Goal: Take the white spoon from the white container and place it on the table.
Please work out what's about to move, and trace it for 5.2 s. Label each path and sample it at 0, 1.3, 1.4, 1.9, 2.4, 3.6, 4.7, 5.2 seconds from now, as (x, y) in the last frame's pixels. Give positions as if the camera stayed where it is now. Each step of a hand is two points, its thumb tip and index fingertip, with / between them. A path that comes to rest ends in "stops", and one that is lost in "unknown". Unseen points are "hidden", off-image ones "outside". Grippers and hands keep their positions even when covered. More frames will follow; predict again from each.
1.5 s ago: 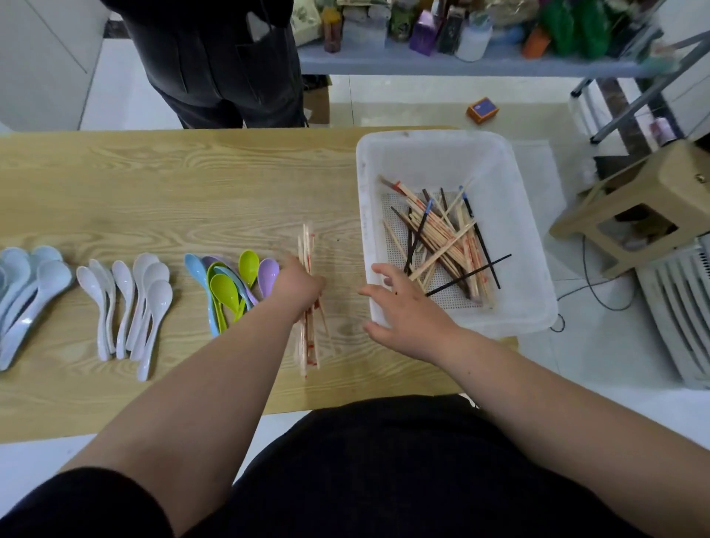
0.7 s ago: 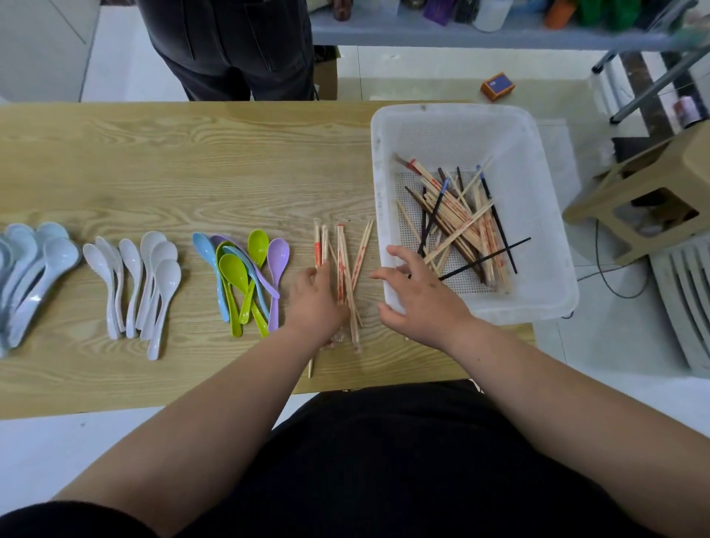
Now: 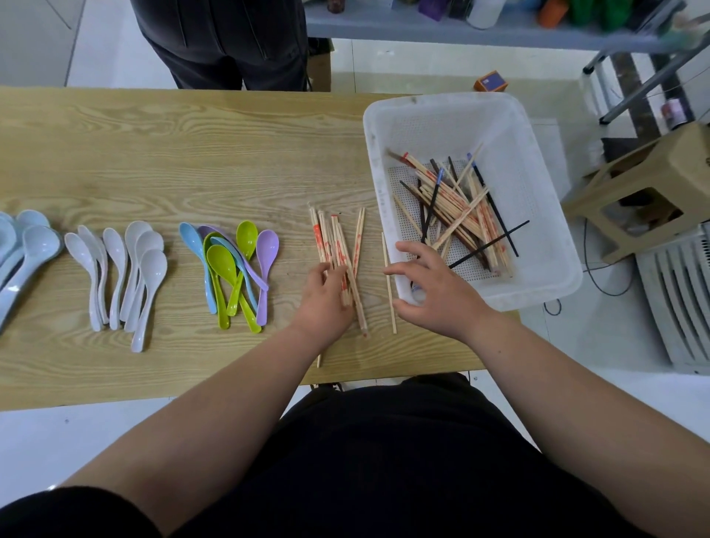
bundle of black and wooden chopsticks: (432, 211) (432, 211) (432, 211) (432, 211) (432, 211) (441, 223) (446, 212) (376, 221)
left hand: (349, 311)/(341, 268) (311, 296)/(299, 286) (315, 287)/(303, 276) (353, 263)/(357, 241) (458, 288)/(443, 299) (445, 237)/(417, 222) (448, 216)/(455, 208) (390, 208)/(392, 213)
right hand: (393, 300)/(385, 271) (390, 300)/(382, 278) (388, 300)/(382, 276) (453, 273)/(441, 248) (520, 287)/(504, 279) (521, 268)/(510, 266) (520, 271)/(507, 271) (451, 302)/(450, 303)

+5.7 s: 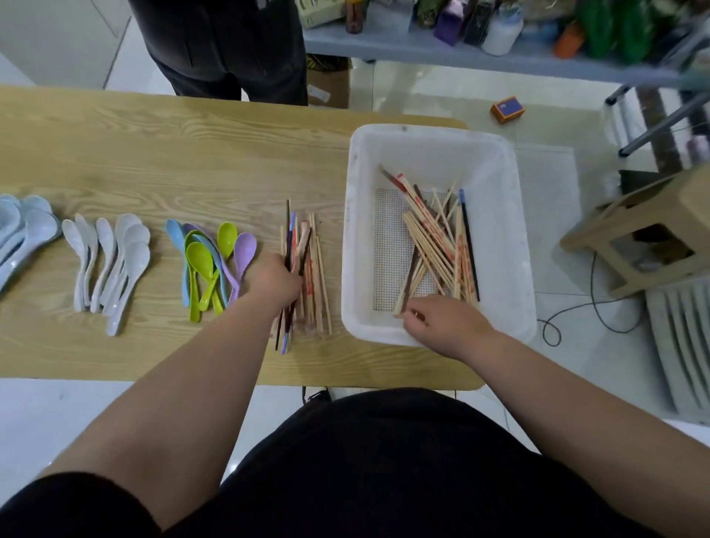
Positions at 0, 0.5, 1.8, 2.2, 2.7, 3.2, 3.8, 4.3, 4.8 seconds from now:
bundle of black and wooden chopsticks: (290, 275) (293, 279) (305, 262) (305, 262) (305, 262) (305, 262) (305, 262) hidden hidden
bundle of light wooden chopsticks: (428, 246) (428, 246) (428, 246) (428, 249) (417, 253) (400, 250) (296, 207) (282, 275) (285, 278)
left hand: (293, 276)/(289, 277) (292, 295)/(281, 277) (428, 258)/(405, 251) (448, 251)/(406, 237) (419, 259)/(410, 251) (413, 241)/(410, 243) (309, 206)/(310, 197) (282, 285)/(279, 278) (284, 297)/(277, 268)
right hand: (405, 312)/(417, 329) (409, 312)/(423, 329) (483, 305)/(478, 304) (480, 308)/(479, 306) (482, 307)/(482, 308) (477, 308)/(479, 304) (389, 309)/(396, 316) (383, 306)/(387, 312) (387, 305)/(390, 316)

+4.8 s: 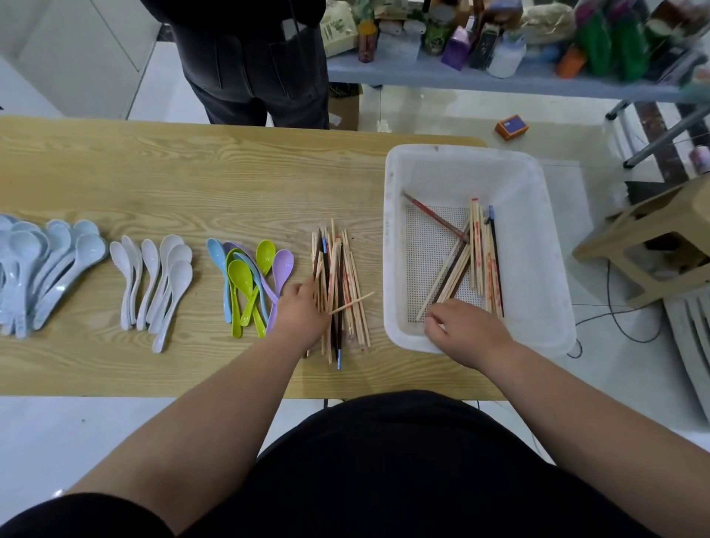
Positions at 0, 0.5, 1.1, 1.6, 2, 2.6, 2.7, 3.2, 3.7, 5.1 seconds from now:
bundle of light wooden chopsticks: (324, 293) (325, 295) (326, 277) stops
single wooden chopstick: hidden (310, 332) (298, 308) (284, 316) (284, 333) (294, 318) (296, 315) (304, 302) stops
left hand: (325, 311)/(316, 284) (315, 319)/(312, 301) (321, 315)/(311, 302) (296, 335)/(292, 333) (271, 370)/(267, 365) (308, 350)/(309, 325) (308, 346)/(311, 325) (364, 288)/(363, 266) (467, 277)/(459, 229) (419, 303)/(409, 281)
right hand: (430, 316)/(431, 327) (431, 318)/(435, 331) (431, 319)/(437, 333) (432, 318)/(439, 333) (432, 318)/(438, 333) (432, 316)/(439, 332) (431, 316)/(439, 333) (501, 312)/(491, 303) (515, 319)/(506, 312) (470, 293)/(478, 255)

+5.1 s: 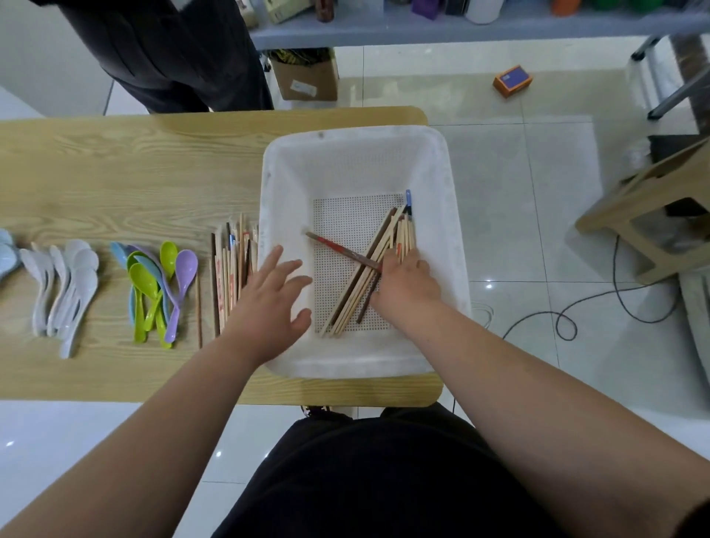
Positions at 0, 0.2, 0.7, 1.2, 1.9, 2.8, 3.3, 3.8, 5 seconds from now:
bundle of red-printed wrapped chopsticks: (403, 261) (385, 265) (374, 263) (368, 262) (210, 252) (237, 284) (244, 274) stops
left hand: (304, 309)/(303, 283) (305, 309)/(308, 285) (308, 310)/(312, 286) (308, 310)/(312, 287) (218, 350)/(228, 317) (208, 355)/(224, 314) (223, 306)/(233, 274) (314, 316)/(313, 275) (304, 318)/(304, 264)
right hand: (378, 292)/(392, 248) (379, 284)/(396, 240) (369, 271)/(380, 250) (363, 268)/(370, 255) (198, 254)/(203, 247) (223, 301)/(238, 256) (312, 278)/(328, 248) (352, 277)/(391, 254) (344, 290)/(358, 286)

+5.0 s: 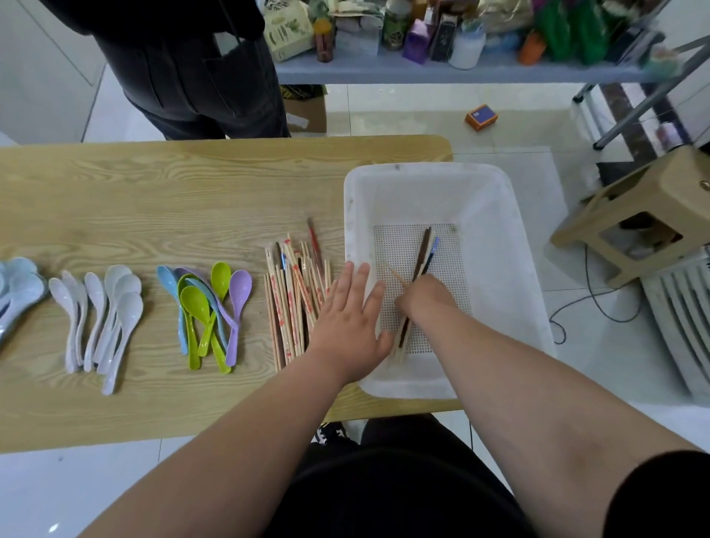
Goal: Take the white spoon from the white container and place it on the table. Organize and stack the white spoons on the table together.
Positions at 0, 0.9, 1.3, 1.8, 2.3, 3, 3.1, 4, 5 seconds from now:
bundle of light and dark chopsticks: (414, 291) (415, 289) (399, 255) (305, 293) (307, 292) (318, 294) stops
left hand: (389, 325)/(379, 275) (382, 363)/(359, 313) (345, 359)/(334, 308) (201, 374)/(208, 341) (194, 376)/(204, 339) (281, 339)/(289, 308) (313, 336)/(317, 305) (317, 486)/(317, 431) outside
right hand: (401, 301)/(413, 296) (418, 299)/(414, 295) (392, 260)/(388, 257) (303, 302)/(311, 289) (286, 316)/(325, 283) (333, 318)/(324, 289) (381, 324)/(376, 297) (359, 434)/(337, 420) outside

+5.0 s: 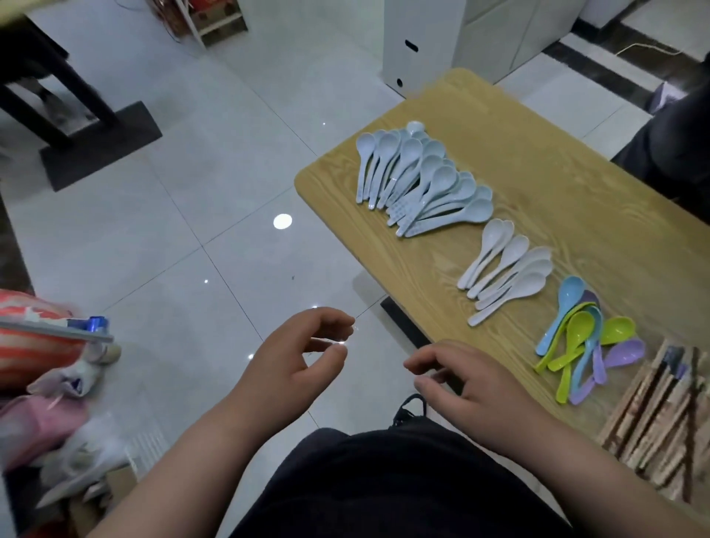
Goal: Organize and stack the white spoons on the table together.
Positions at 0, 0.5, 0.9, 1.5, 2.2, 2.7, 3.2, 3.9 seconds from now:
stack of white spoons: (375, 162) (375, 162) (375, 162) (375, 162) (367, 159) (366, 142) (364, 146) (325, 161)
left hand: (335, 349)/(355, 328) (272, 239)/(286, 220) (312, 140)/(327, 124) (349, 125)/(358, 118) (360, 132)/(365, 130) (361, 120)/(366, 122) (370, 101)/(383, 119) (335, 129)/(339, 119)
right hand: (417, 381)/(404, 369) (327, 215)/(316, 205) (342, 174)/(335, 164) (383, 167)/(399, 160) (379, 183)/(392, 173) (375, 157)/(378, 150) (361, 165)/(363, 151) (331, 166)/(308, 177)

